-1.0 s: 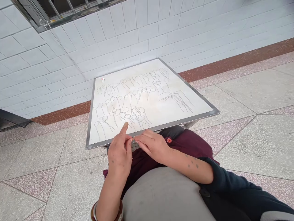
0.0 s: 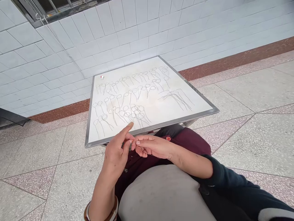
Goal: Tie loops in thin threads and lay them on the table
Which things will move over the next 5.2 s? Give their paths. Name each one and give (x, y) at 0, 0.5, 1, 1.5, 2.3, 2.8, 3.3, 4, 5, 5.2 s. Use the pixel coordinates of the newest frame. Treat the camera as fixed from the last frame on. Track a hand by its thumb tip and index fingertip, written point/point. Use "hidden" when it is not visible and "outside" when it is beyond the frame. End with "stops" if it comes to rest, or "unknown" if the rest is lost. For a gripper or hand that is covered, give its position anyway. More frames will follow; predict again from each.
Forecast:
thin dark thread: (135, 142) (135, 143) (135, 142) (133, 141) (138, 140) (134, 142) (128, 141) (143, 149) (150, 136) (142, 127)
left hand: (129, 140)/(132, 124) (130, 140)/(132, 125) (129, 140)/(130, 124) (128, 138)/(126, 124) (136, 137)/(138, 130) (126, 131)/(129, 131) (102, 131)/(104, 128) (140, 139)/(145, 138) (158, 155)/(163, 157) (134, 142)/(136, 136)
right hand: (135, 142)/(133, 150) (136, 143)/(134, 148) (136, 142)/(133, 148) (135, 142)/(133, 148) (138, 140)/(138, 145) (138, 141)/(137, 149) (143, 150)/(145, 156) (133, 133)/(134, 135) (143, 118)/(143, 120) (146, 118)/(144, 121)

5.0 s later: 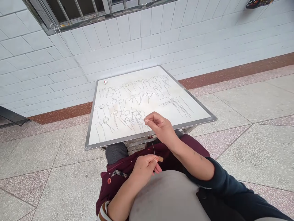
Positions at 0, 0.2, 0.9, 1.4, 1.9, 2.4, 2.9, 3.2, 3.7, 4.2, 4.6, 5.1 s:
thin dark thread: (151, 140) (144, 131) (137, 136) (136, 136) (138, 136) (138, 135) (138, 134) (141, 135) (174, 111) (175, 103) hidden hidden
left hand: (159, 159)/(163, 161) (136, 146)/(137, 140) (134, 140)/(137, 134) (136, 137)/(131, 127) (136, 135)/(131, 124) (137, 134)/(133, 123) (133, 130)/(127, 121) (129, 129)/(123, 121) (131, 144)/(128, 139) (138, 149)/(135, 145) (137, 148)/(134, 145) (134, 154)/(134, 151)
right hand: (145, 122)/(146, 124) (149, 122)/(147, 125) (142, 135)/(138, 136) (141, 138)/(136, 139) (141, 137)/(138, 140) (142, 135)/(139, 138) (143, 135)/(140, 136) (147, 136)/(144, 137) (177, 113)/(174, 114) (178, 107)/(178, 108) (164, 114)/(162, 113) (155, 120)/(153, 120)

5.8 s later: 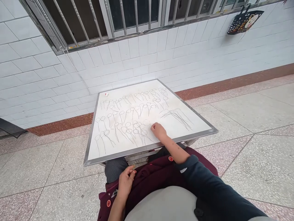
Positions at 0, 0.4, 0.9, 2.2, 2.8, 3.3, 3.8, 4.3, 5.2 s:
thin dark looped thread: hidden (146, 127) (146, 126) (143, 128) (147, 135) (148, 137) (151, 137) (152, 143) (158, 165)
left hand: (135, 171)/(135, 167) (136, 171)/(136, 167) (138, 143)/(135, 135) (130, 121)/(128, 117) (146, 151)/(149, 144) (143, 149)/(145, 142) (140, 145)/(142, 137) (149, 151)/(152, 148) (156, 158)/(150, 148)
right hand: (153, 127)/(153, 128) (149, 128)/(149, 126) (150, 125)/(148, 125) (148, 127)/(145, 125) (151, 134)/(150, 133) (154, 135)/(152, 137) (159, 134)/(156, 134) (156, 137)/(154, 139) (155, 149)/(155, 151)

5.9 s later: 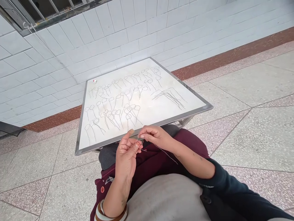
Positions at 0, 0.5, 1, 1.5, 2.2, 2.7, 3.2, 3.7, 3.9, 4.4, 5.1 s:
thin dark looped thread: (152, 146) (144, 143) (143, 145) (140, 141) (142, 139) (144, 138) (144, 140) (146, 139) (145, 138) (147, 136) (149, 137)
left hand: (139, 142)/(133, 131) (142, 143)/(140, 132) (141, 148)/(140, 135) (135, 142)/(132, 129) (139, 142)/(137, 128) (139, 144)/(142, 129) (141, 143)/(142, 128) (143, 141)/(141, 125) (146, 139)/(140, 122) (148, 135)/(145, 121) (150, 137)/(147, 120)
right hand: (140, 137)/(139, 139) (145, 140)/(142, 142) (149, 139)/(145, 143) (145, 138)/(143, 141) (148, 136)/(144, 137) (150, 138)/(143, 140) (149, 139)/(145, 141) (150, 139)/(146, 141) (151, 137)/(146, 140) (153, 137)/(147, 139) (152, 136)/(147, 138)

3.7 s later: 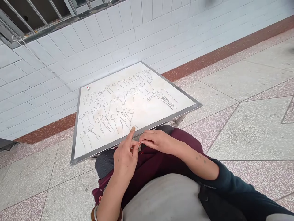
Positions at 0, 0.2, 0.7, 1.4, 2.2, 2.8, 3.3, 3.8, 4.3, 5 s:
thin dark looped thread: (139, 143) (139, 142) (141, 140) (143, 140) (147, 140) (139, 134) (138, 135) (137, 136) (134, 139) (135, 140)
left hand: (137, 145)/(134, 129) (139, 142)/(133, 126) (141, 139)/(138, 124) (143, 140)/(140, 124) (139, 132)/(134, 120) (138, 132)/(129, 120) (136, 132)/(129, 121) (135, 133)/(130, 123) (127, 132)/(125, 123) (98, 129)/(90, 119)
right hand: (143, 143)/(140, 145) (144, 141)/(140, 143) (146, 140)/(141, 142) (146, 139)/(141, 141) (143, 135)/(140, 134) (143, 136)/(138, 135) (141, 138)/(139, 136) (141, 140)/(137, 138) (142, 145)/(137, 144) (134, 136)/(133, 140)

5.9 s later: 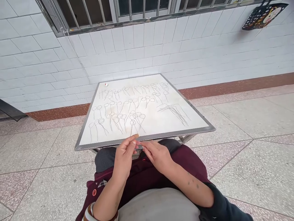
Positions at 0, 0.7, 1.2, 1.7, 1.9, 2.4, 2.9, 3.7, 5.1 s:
left hand: (135, 140)/(137, 135) (132, 142)/(125, 129) (128, 142)/(120, 128) (130, 141)/(118, 126) (137, 144)/(123, 128) (138, 142)/(125, 129) (135, 140)/(124, 128) (135, 141)/(126, 129) (134, 140)/(119, 128)
right hand: (145, 147)/(140, 145) (142, 153)/(137, 151) (144, 153)/(139, 152) (143, 154)/(139, 152) (145, 153)/(139, 149) (143, 150)/(138, 148) (140, 147)/(136, 148) (142, 151)/(137, 149) (139, 146)/(134, 144)

